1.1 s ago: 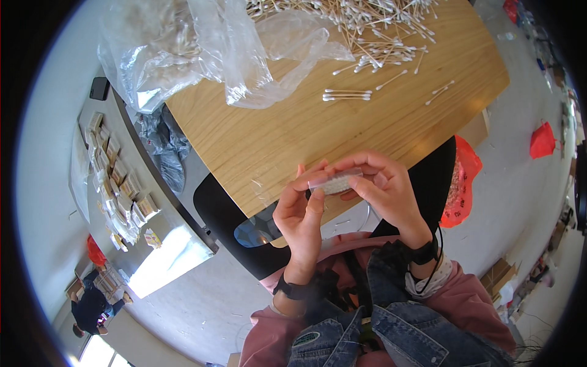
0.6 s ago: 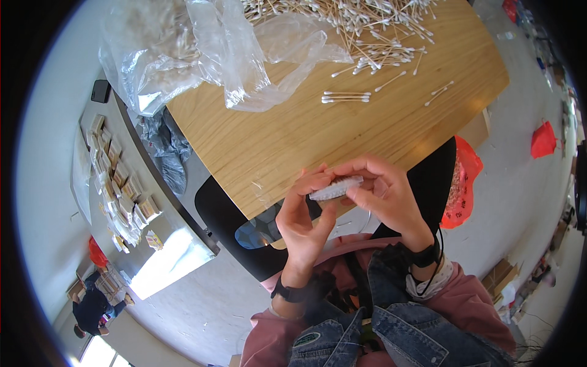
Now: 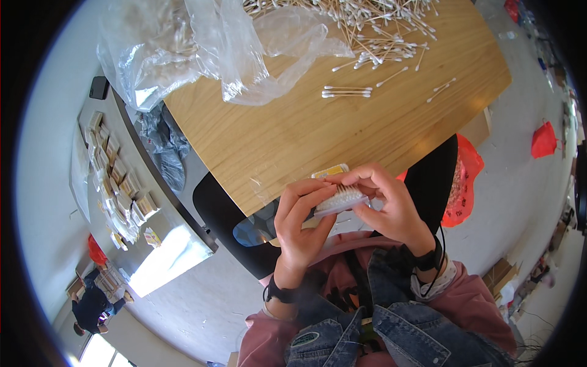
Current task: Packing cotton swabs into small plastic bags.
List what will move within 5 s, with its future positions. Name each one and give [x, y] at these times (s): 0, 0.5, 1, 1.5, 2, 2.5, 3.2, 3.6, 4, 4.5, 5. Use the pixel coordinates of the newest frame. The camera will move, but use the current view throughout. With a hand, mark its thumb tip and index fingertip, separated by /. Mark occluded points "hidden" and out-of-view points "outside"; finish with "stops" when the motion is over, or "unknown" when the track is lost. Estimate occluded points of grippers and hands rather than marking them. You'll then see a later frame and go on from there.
right hand: [355, 200]/[347, 180] [351, 195]/[340, 177] [351, 195]/[341, 177] [355, 198]/[342, 180] [356, 199]/[342, 182] [355, 197]/[343, 182] [354, 196]/[342, 178] [351, 196]/[338, 184] [353, 186]/[340, 179] [353, 187]/[340, 179] [348, 199]/[343, 189]

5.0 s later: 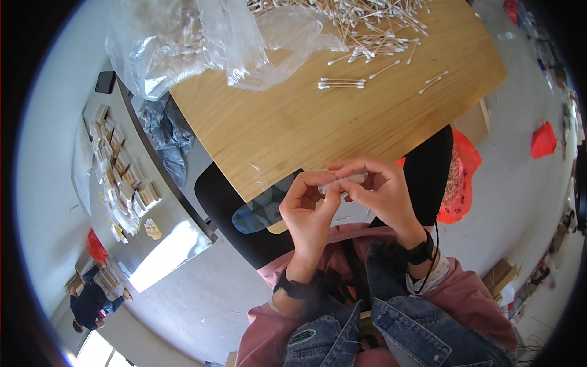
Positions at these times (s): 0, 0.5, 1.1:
small clear plastic bag of cotton swabs: [341, 182] [335, 180] [344, 167]
left hand: [332, 182]/[331, 175] [318, 186]/[322, 175] [336, 172]/[335, 160]
right hand: [344, 183]/[338, 174] [350, 178]/[337, 171] [353, 162]/[345, 156]

